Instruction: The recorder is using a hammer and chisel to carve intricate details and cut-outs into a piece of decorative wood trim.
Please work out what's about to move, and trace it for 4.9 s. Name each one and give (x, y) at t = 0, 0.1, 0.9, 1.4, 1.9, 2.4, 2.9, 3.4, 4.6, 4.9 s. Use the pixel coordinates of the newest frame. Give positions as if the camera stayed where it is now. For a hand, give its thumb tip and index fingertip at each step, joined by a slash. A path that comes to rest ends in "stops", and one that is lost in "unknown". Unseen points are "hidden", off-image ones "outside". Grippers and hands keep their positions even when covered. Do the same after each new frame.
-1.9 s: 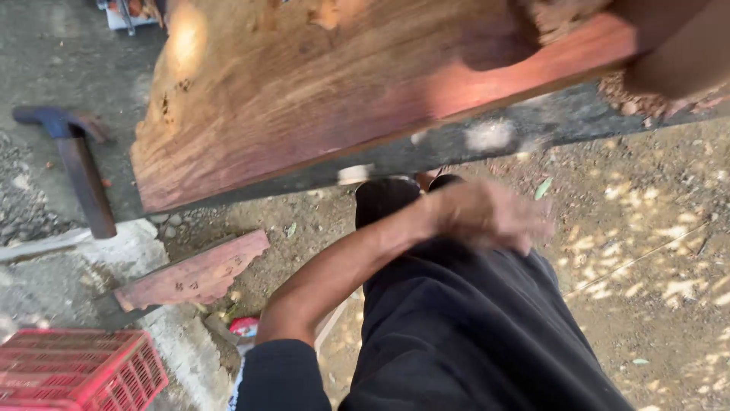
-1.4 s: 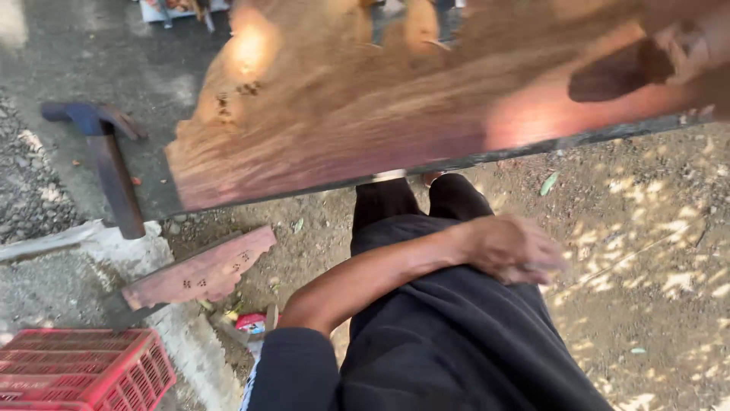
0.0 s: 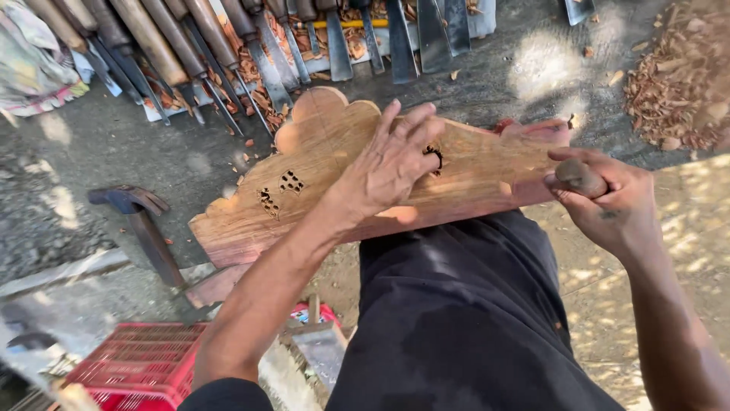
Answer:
carved wooden trim board: (382, 177) (389, 181) (359, 201) (361, 197) (353, 194) (326, 186) (332, 199) stops
claw hammer: (143, 225) (143, 225) (143, 225) (143, 225) (143, 225) (143, 225) (143, 225) (117, 245) (140, 250) (123, 212)
wood-handled gouge with narrower blade: (576, 178) (569, 170) outside outside outside outside outside outside hidden hidden
wide chisel with long wooden handle: (432, 34) (432, 34) (432, 34) (432, 34) (432, 34) (432, 34) (432, 34) (432, 34) (518, 234) (498, 209)
left hand: (423, 172)/(430, 166) (419, 175)/(434, 166) (334, 198)/(296, 181) (337, 194)/(298, 177) (328, 193)/(290, 175) (310, 198)/(290, 174) (154, 247)/(125, 246) (111, 248)/(142, 240) (153, 252)/(147, 249) (146, 229)/(126, 211)
right hand: (550, 182)/(557, 169) (562, 176)/(559, 142) outside (584, 11)/outside outside (564, 15)/(568, 3) (534, 65)/(543, 51) (506, 26)/(520, 1) (448, 207)/(467, 209) (422, 198)/(445, 191)

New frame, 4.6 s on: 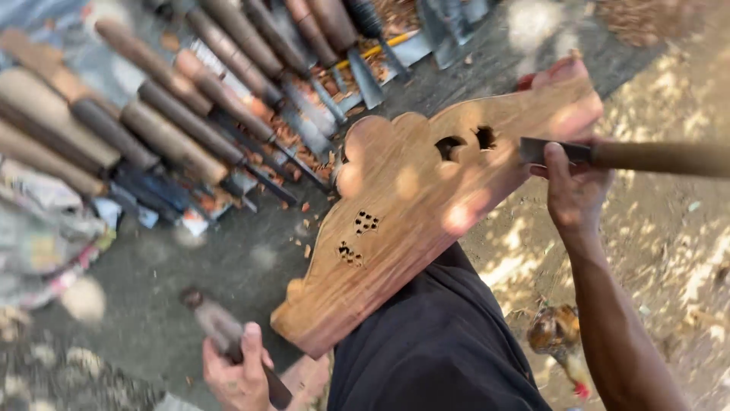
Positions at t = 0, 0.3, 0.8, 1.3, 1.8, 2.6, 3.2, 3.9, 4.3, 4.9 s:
claw hammer: (226, 333) (214, 280) (341, 232) (517, 207) (586, 259) (616, 163) (466, 162) (405, 159) (398, 166) (502, 205)
wide chisel with long wooden handle: (622, 155) (584, 145) (573, 159) (619, 148) (545, 156) (485, 130) (456, 118) hidden hidden (544, 124)
left hand: (244, 328)/(233, 329) (247, 289)/(220, 276) (334, 256)/(328, 213) (448, 241)/(481, 183) (496, 240)/(559, 223) (580, 154)/(666, 149) (565, 147)/(626, 138) (551, 123)/(655, 102) (512, 123)/(598, 91) (470, 219)/(480, 199)
right hand: (554, 148)/(573, 142) (521, 151)/(541, 136) (497, 148)/(518, 142) (499, 148)/(507, 135) (493, 181)/(493, 153) (465, 140)/(473, 110) (462, 139)/(475, 114) (446, 150)/(464, 117) (450, 142)/(461, 120) (480, 131)/(484, 98)

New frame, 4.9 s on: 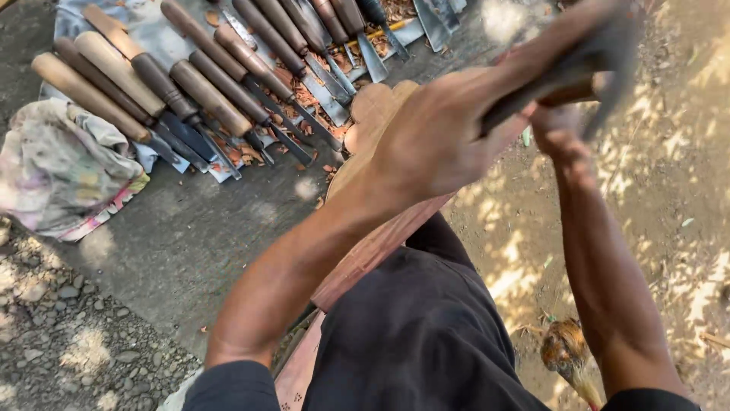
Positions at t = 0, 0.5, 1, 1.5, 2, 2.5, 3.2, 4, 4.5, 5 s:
claw hammer: (565, 74) (451, 161) (476, 163) (477, 157) (480, 151) (484, 152) (575, 89) outside (654, 58) (489, 135)
wide chisel with long wooden handle: (570, 91) (615, 52) (631, 68) (655, 110) outside (677, 35) (645, 47) (649, 69) (631, 115) (641, 13)
left hand: (525, 115)/(556, 41) (440, 193)/(461, 141) (463, 187)/(488, 141) (460, 189)/(486, 142) (466, 183)/(493, 136) (469, 183)/(494, 135) (553, 131)/(583, 54) (707, 82)/outside (617, 117)/(687, 7) (495, 175)/(483, 99)
right hand: (511, 95)/(515, 67) (576, 32)/(568, 64) (593, 34)/(600, 47) (612, 106)/(620, 109) outside/(691, 22) (628, 34)/(631, 41) (601, 39)/(613, 44) (607, 47)/(610, 33) (606, 97)/(608, 90) (606, 15)/(615, 34)

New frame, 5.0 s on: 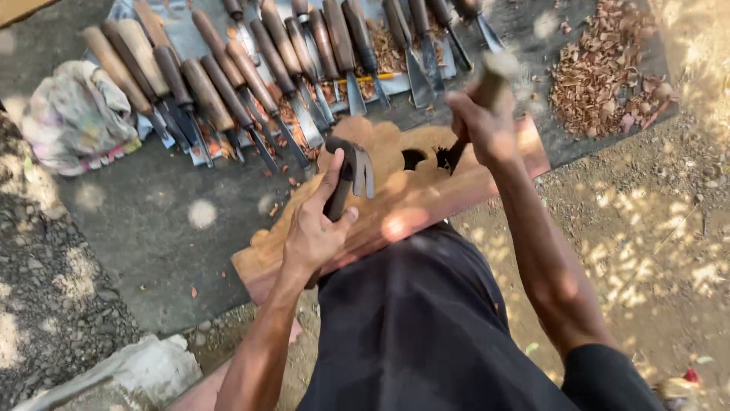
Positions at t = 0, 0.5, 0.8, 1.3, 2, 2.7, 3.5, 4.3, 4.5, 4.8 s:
claw hammer: (346, 180) (370, 155) (462, 58) (552, 96) (344, 195) (318, 195) (308, 187) (308, 185) stops
wide chisel with long wooden handle: (479, 105) (499, 125) (467, 154) (513, 138) (536, 165) (533, 121) (501, 147) (506, 146) (503, 146) (476, 152)
left hand: (355, 214)/(336, 152) (372, 197)/(358, 122) (419, 130)/(422, 16) (504, 148)/(547, 81) (343, 227)/(342, 181) (312, 226)/(318, 183) (306, 220)/(303, 176) (306, 219)/(302, 175) (306, 219)/(301, 173) (302, 216)/(297, 171)
right hand: (454, 103)/(463, 118) (461, 114)/(473, 123) (456, 117)/(462, 130) (463, 127)/(469, 117) (505, 127)/(511, 130) (465, 144)/(491, 126) (446, 145)/(469, 139) (451, 146)/(473, 137) (450, 145)/(471, 137) (433, 141)/(450, 137)

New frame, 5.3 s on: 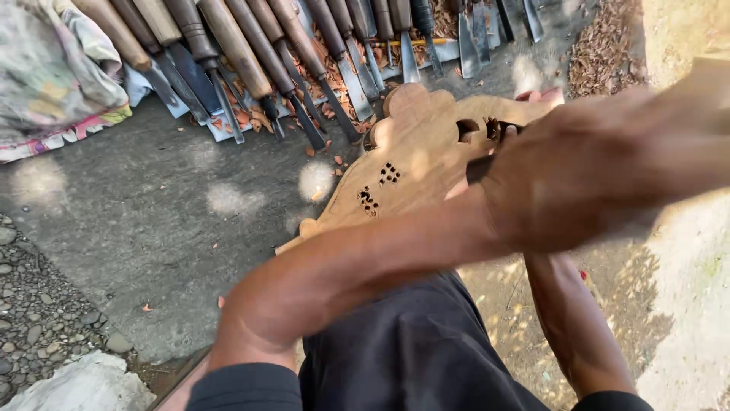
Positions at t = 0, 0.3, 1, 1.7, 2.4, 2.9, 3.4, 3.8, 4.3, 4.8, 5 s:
claw hammer: (616, 131) (542, 120) (611, 122) (612, 105) (611, 101) (640, 85) (399, 177) (422, 154) (586, 112) (552, 107) (549, 123)
wide chisel with long wooden handle: (504, 129) hidden hidden hidden hidden (590, 77) (553, 110) (572, 108) hidden hidden hidden
left hand: (621, 136)/(710, 130) (621, 101)/(682, 89) (603, 107)/(647, 95) (597, 95)/(655, 77) (595, 103)/(658, 90) (596, 95)/(654, 47) (381, 221)/(398, 153) (387, 199)/(421, 127) (494, 148)/(575, 87) (529, 104)/(577, 80) (534, 109)/(585, 92)
right hand: (523, 115)/(527, 107) (517, 121)/(530, 108) (495, 141)/(508, 125) (469, 180)/(475, 165) (420, 197)/(420, 183) (380, 174)/(378, 161) (492, 130)/(498, 126) (496, 130)/(519, 112) (495, 141)/(495, 122) (477, 148)/(484, 127) (468, 148)/(478, 126)

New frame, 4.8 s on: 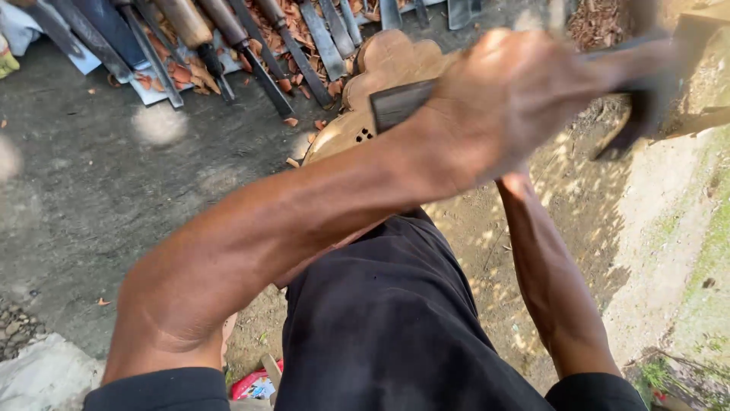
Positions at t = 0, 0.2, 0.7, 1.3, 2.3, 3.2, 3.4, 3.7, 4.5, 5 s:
claw hammer: (605, 80) (601, 99) (596, 95) (388, 119) (460, 120) (465, 129) (448, 119) (575, 106) (621, 74) (421, 184)
wide chisel with long wooden handle: hidden hidden hidden (600, 132) (581, 97) (516, 96) hidden hidden hidden (649, 25)
left hand: (578, 76)/(641, 48) (585, 82)/(654, 64) (567, 78)/(646, 49) (370, 164)/(388, 86) (434, 165)/(463, 97) (555, 71)/(601, 48) (534, 92)/(582, 74) (595, 97)/(679, 66) (578, 103)/(658, 57) (428, 217)/(416, 175)
right hand: (492, 122)/(500, 99) (483, 122)/(494, 97) (493, 116)/(497, 102) (562, 107)/(534, 90) (502, 104)/(516, 102) (484, 144)/(498, 132) (485, 148)/(499, 133) (480, 106)/(496, 86) (510, 72)/(519, 61) outside/(663, 22)

